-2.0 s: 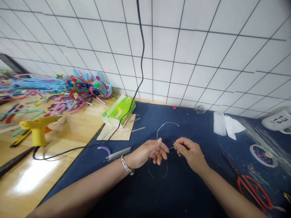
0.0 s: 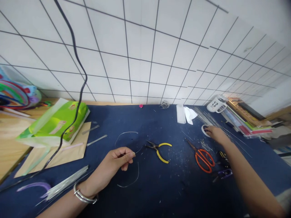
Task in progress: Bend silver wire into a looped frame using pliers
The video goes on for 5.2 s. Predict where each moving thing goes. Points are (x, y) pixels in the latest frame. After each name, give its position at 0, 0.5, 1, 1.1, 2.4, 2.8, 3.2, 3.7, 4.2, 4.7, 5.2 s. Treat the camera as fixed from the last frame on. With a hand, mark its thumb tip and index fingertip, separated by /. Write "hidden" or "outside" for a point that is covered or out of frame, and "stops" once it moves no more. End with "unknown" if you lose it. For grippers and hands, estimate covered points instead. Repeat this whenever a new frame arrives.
thin curved silver wire: (116, 143) (115, 142) (108, 139) (106, 139) (101, 137) (99, 131) (103, 131) (106, 138) (108, 141) (108, 142) (111, 143)
left hand: (135, 153)/(134, 157) (134, 153)/(133, 157) (129, 148)/(130, 152) (128, 147)/(129, 151) (124, 143)/(126, 146) (125, 144)/(127, 146) (126, 145)/(127, 147) (126, 145)/(126, 149) (126, 145)/(126, 150) (126, 145)/(126, 151) (127, 149)/(126, 154)

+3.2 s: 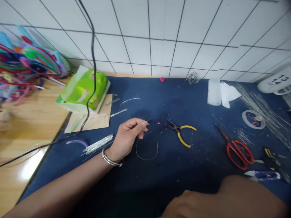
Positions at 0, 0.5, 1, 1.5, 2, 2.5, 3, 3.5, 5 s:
thin curved silver wire: (121, 105) (125, 113) (127, 116) (127, 117) (130, 119) (132, 118) (131, 119) (133, 119) (126, 125)
left hand: (146, 124)/(147, 126) (146, 124)/(146, 128) (146, 124)/(146, 129) (146, 124)/(145, 130) (147, 128)/(146, 134) (145, 131)/(146, 136) (145, 131)/(146, 135) (144, 132)/(146, 136) (142, 122)/(147, 126)

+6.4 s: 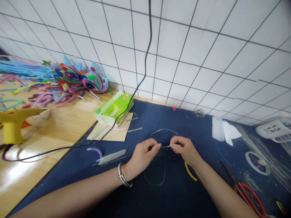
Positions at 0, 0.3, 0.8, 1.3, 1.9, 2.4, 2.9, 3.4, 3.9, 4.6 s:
left hand: (160, 145)/(158, 151) (160, 145)/(157, 151) (159, 143)/(156, 150) (159, 143)/(156, 150) (159, 143)/(156, 150) (158, 143)/(154, 151) (160, 145)/(158, 152) (162, 146)/(160, 153) (157, 140)/(163, 150) (156, 139)/(162, 149)

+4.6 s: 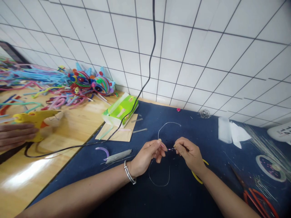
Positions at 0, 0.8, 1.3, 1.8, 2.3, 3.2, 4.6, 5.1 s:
thin curved silver wire: (159, 134) (158, 134) (154, 139) (159, 142) (155, 145) (158, 147) (157, 147) (160, 146)
left hand: (160, 140)/(167, 150) (164, 143)/(167, 150) (171, 155)/(170, 151) (168, 150)/(166, 151) (165, 145)/(163, 147) stops
right hand: (178, 145)/(177, 150) (177, 145)/(177, 151) (174, 148)/(174, 153) (183, 145)/(182, 150) (176, 152)/(177, 153) (174, 149)/(174, 149) (175, 156)/(176, 158) (256, 145)/(260, 147)

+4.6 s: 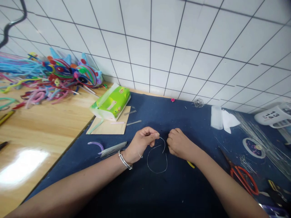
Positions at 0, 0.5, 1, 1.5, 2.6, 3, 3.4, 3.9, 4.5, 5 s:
thin curved silver wire: (152, 137) (155, 136) (155, 137) (155, 137) (159, 144) (159, 147) (162, 153) (164, 158) (164, 157) (164, 149)
yellow-handled pliers: (189, 162) (189, 162) (189, 162) (189, 162) (189, 162) (189, 162) (189, 162) (189, 162) (189, 162) (190, 149)
small pink beads: hidden hidden hidden hidden (159, 144) (158, 146) (163, 154) (166, 158) (164, 157) (164, 149)
left hand: (159, 134)/(158, 136) (160, 136)/(160, 137) (160, 137)/(160, 138) (160, 135)/(160, 137) (158, 132)/(161, 136) (154, 129)/(159, 129) (157, 131)/(163, 133) (163, 138)/(167, 143) (159, 134)/(162, 136) (156, 131)/(159, 131)
right hand: (170, 144)/(171, 146) (245, 129)/(248, 131) unknown

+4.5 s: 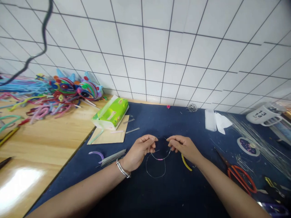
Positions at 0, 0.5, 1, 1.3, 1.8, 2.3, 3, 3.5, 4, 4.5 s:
thin curved silver wire: (160, 159) (160, 152) (158, 149) (161, 149) (162, 151) (160, 150) (153, 163) (148, 166) stops
yellow-handled pliers: (183, 155) (182, 149) (184, 147) (170, 150) (170, 149) (172, 148) (167, 155) (163, 159) stops
small pink beads: (160, 159) (160, 152) (159, 149) (161, 149) (162, 151) (160, 150) (153, 162) (149, 166) (147, 165) (146, 165)
left hand: (155, 138)/(157, 140) (152, 135)/(155, 136) (150, 134)/(154, 136) (152, 137)/(155, 137) (153, 138)/(156, 139) (153, 139)/(157, 140) (160, 145)/(164, 144) (161, 146)/(165, 149) stops
right hand: (173, 141)/(168, 141) (184, 159)/(182, 146) (184, 149)/(181, 153) (175, 151)/(169, 157) (175, 147)/(171, 154) (176, 148)/(172, 154) (174, 153)/(169, 161) (171, 156)/(167, 166) stops

